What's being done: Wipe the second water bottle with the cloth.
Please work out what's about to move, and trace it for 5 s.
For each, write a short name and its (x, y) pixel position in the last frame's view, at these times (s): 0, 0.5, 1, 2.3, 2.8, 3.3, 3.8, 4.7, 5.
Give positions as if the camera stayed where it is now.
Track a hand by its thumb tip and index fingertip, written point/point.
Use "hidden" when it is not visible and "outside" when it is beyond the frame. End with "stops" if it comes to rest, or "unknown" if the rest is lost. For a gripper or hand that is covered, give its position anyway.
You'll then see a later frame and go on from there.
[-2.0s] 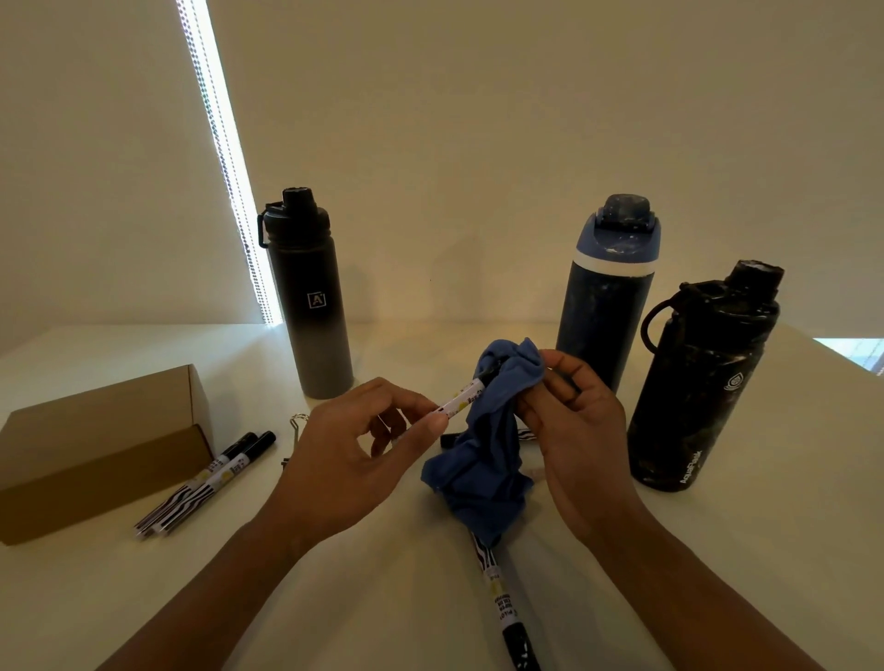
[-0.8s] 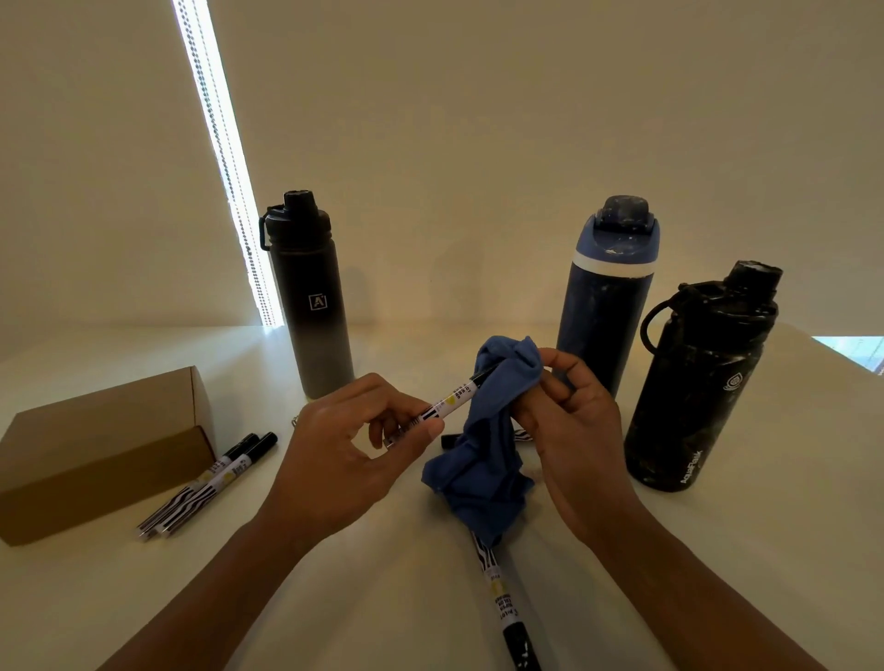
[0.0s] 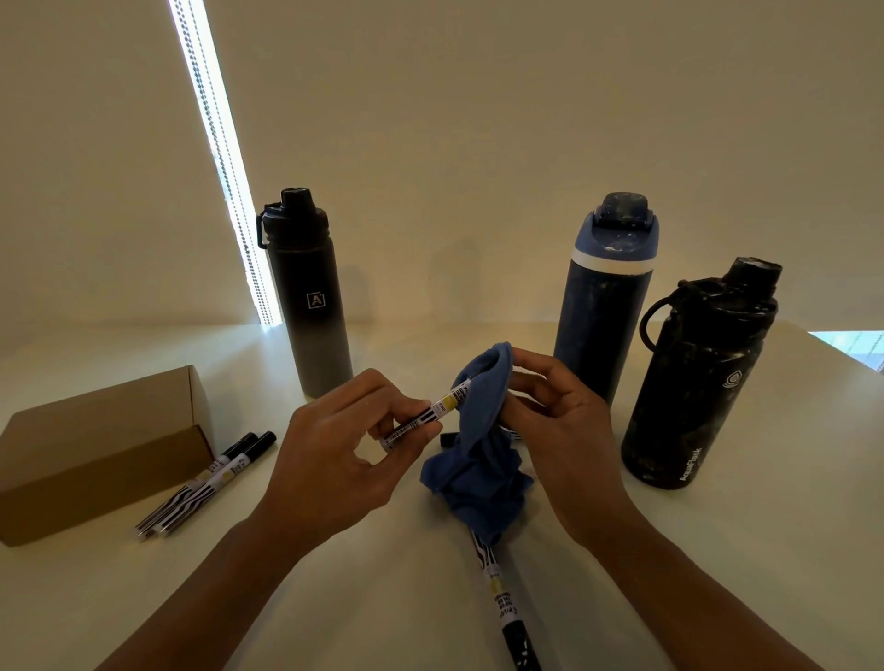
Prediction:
blue cloth: (481, 448) (483, 450) (483, 450) (481, 446) (483, 429) (477, 443) (444, 468) stops
striped marker with black cap: (447, 403) (448, 404) (446, 405) (456, 394) (472, 369) (509, 387) (463, 465) (421, 423) (430, 426)
left hand: (432, 431)/(421, 411) (433, 432)/(420, 410) (430, 424)/(412, 408) (455, 436)/(432, 403) (454, 432)/(454, 421) (404, 417)/(442, 389) (412, 385)/(399, 416) (383, 376)/(370, 410) (397, 386)/(399, 404)
right hand: (502, 388)/(501, 357) (510, 385)/(505, 367) (517, 384)/(507, 371) (507, 374)/(498, 359) (535, 353)/(513, 335) (538, 350)/(503, 337) (445, 419)/(443, 429) (434, 436)/(438, 439) (443, 439)/(448, 458)

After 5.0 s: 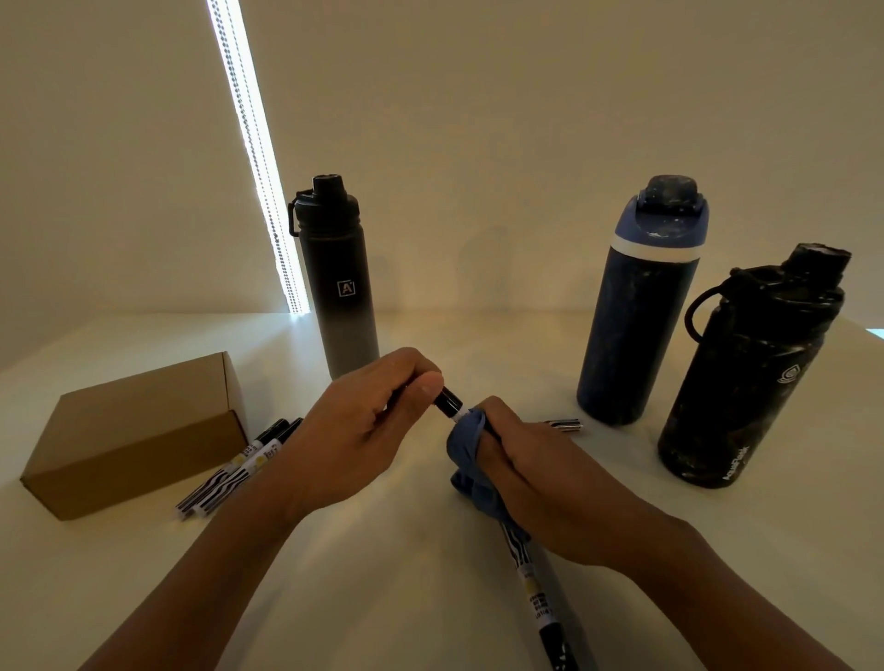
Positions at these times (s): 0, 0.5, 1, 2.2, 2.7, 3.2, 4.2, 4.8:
blue cloth: (472, 459) (487, 484) (496, 473) (498, 464) (490, 466) (518, 446) (522, 441) (527, 434)
striped marker with black cap: (464, 416) (444, 401) (422, 386) (448, 338) (415, 347) (486, 439) (350, 356) (271, 457)
left hand: (432, 375)/(432, 394) (385, 356)/(397, 358) (354, 337)/(366, 373) (358, 327)/(390, 362) (424, 364)/(436, 384) (483, 441)/(483, 479) (355, 368)/(335, 381) (290, 446)/(259, 454)
right hand: (478, 430)/(482, 449) (478, 432)/(478, 464) (505, 449)/(499, 438) (508, 407)/(503, 431) (500, 415)/(498, 436) (520, 379)/(508, 364) (553, 367)/(544, 352) (579, 346)/(566, 341)

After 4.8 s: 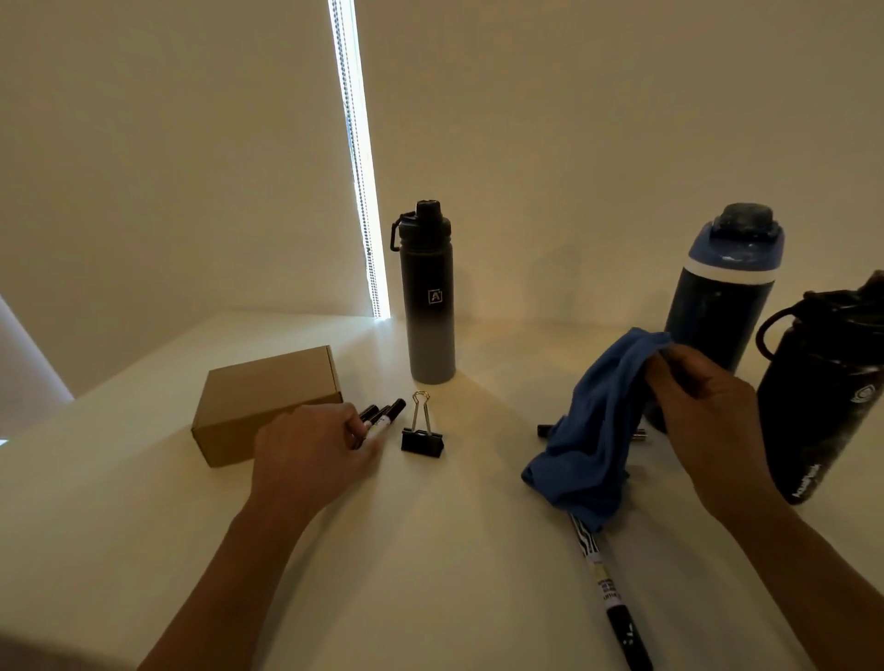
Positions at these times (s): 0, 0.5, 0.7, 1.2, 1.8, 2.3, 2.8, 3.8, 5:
blue cloth: (597, 432) (675, 391) (651, 407) (632, 418) (598, 437) (581, 453) (594, 447) (584, 446) (583, 446)
striped marker with speckled black cap: (604, 581) (604, 581) (604, 581) (603, 576) (523, 391) (534, 407) stops
left hand: (387, 425)/(361, 430) (511, 432)/(500, 412) (578, 501)/(594, 485) (580, 561)/(608, 544) (517, 398)/(516, 395) (530, 409)/(530, 407) (535, 412)/(535, 406) (536, 418)/(530, 407) (541, 423)/(530, 404)
right hand: (650, 356)/(637, 350) (745, 312)/(727, 344) (695, 330)/(678, 358) (667, 353)/(651, 379) (621, 373)/(600, 362) (577, 396)/(580, 369) (603, 380)/(592, 371) (596, 378)/(578, 368) (600, 375)/(582, 379)

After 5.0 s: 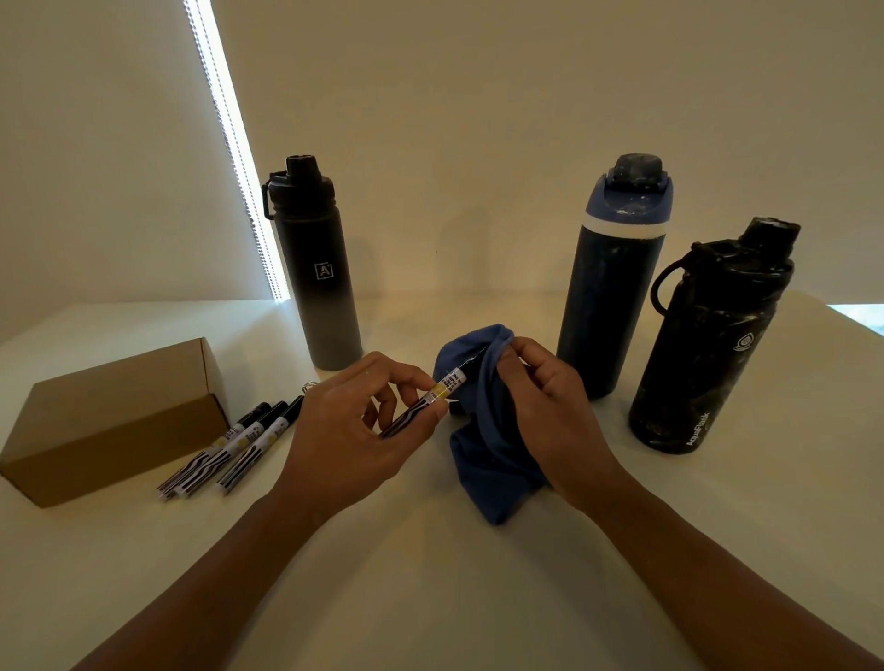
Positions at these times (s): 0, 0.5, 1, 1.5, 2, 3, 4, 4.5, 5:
blue cloth: (488, 425) (487, 426) (488, 427) (485, 427) (482, 430) (489, 422) (497, 424) (494, 424) (511, 397)
striped marker with speckled black cap: (441, 390) (440, 394) (441, 398) (440, 396) (436, 396) (453, 383) (461, 387) (457, 391) (506, 350)
left hand: (442, 406)/(429, 386) (442, 411)/(429, 389) (440, 414)/(427, 393) (439, 413)/(426, 390) (438, 411)/(423, 388) (444, 410)/(436, 404) (449, 418)/(441, 405) (442, 415)/(424, 407) (466, 454)/(426, 333)
right hand: (501, 346)/(483, 352) (487, 353)/(479, 346) (479, 361)/(479, 341) (493, 348)/(481, 355) (485, 353)/(474, 348) (498, 351)/(486, 357) (520, 341)/(509, 362) (504, 341)/(494, 357) (539, 304)/(508, 303)

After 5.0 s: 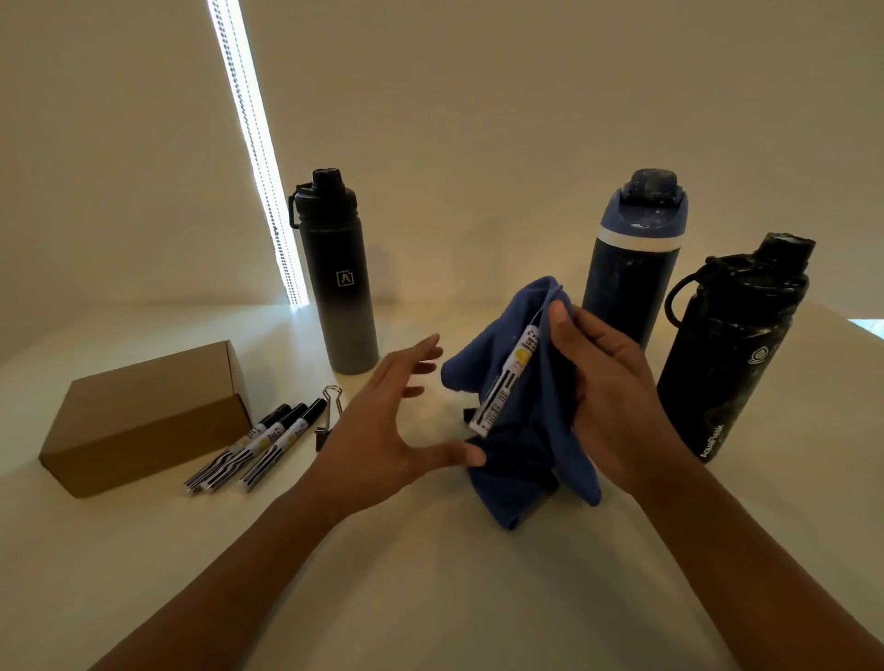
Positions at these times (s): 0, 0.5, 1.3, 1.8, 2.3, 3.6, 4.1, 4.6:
blue cloth: (525, 404) (497, 420) (485, 450) (471, 463) (475, 466) (475, 473) (489, 458) (475, 464)
striped marker with speckled black cap: (521, 358) (519, 374) (477, 425) (462, 411) (447, 398) (443, 399) (465, 409) (454, 414)
left hand: (480, 459)/(443, 340) (450, 403)/(441, 396) (432, 375)/(435, 356) (439, 383)/(437, 386) (397, 354)/(398, 372) (400, 364)/(406, 356) (420, 381)/(423, 374) (427, 379)/(431, 374)
right hand: (553, 314)/(523, 313) (542, 324)/(516, 320) (470, 391)/(455, 379) (538, 375)/(569, 353) (461, 409)/(476, 431) (456, 409)/(467, 443) (489, 390)/(474, 387) (503, 402)/(474, 384)

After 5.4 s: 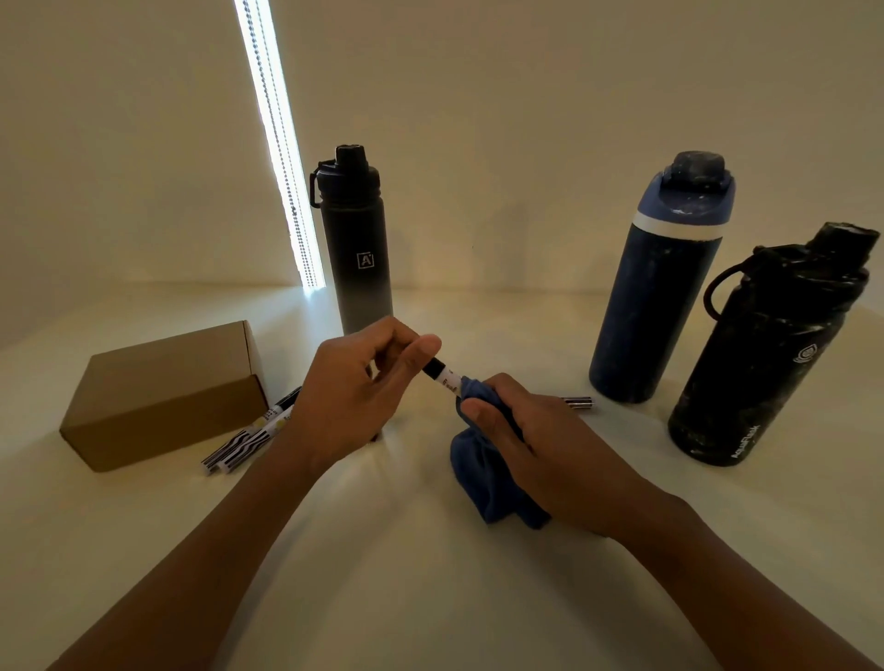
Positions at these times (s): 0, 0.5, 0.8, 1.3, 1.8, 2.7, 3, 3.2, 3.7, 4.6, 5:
blue cloth: (488, 463) (490, 464) (495, 463) (484, 477) (489, 468) (503, 456) (519, 469) (519, 469) (519, 469) (519, 469) (508, 466)
striped marker with speckled black cap: (457, 385) (430, 367) (439, 350) (440, 348) (306, 321) (321, 418) (321, 418) hidden hidden hidden hidden
striped marker with black cap: (575, 403) (575, 403) (575, 403) (575, 403) (575, 403) (575, 403) (575, 403) (538, 403) (486, 330) (398, 331) (400, 338)
left hand: (426, 340)/(417, 360) (390, 311)/(384, 354) (422, 328)/(432, 338) (430, 332)/(449, 331) (325, 303)/(314, 298) (338, 348)/(314, 363) (357, 326)/(350, 330) (386, 346)/(386, 329) (381, 338)/(384, 327) (401, 336)/(404, 335) (400, 343)/(398, 339)
right hand: (470, 405)/(474, 416) (474, 403)/(479, 416) (470, 416)/(482, 413) (482, 430)/(468, 430) (486, 416)/(482, 428) (485, 400)/(482, 379) (540, 379)/(530, 371) (573, 403)/(554, 386) (528, 363)/(530, 350) (489, 413)/(482, 398) (465, 480)/(467, 420)

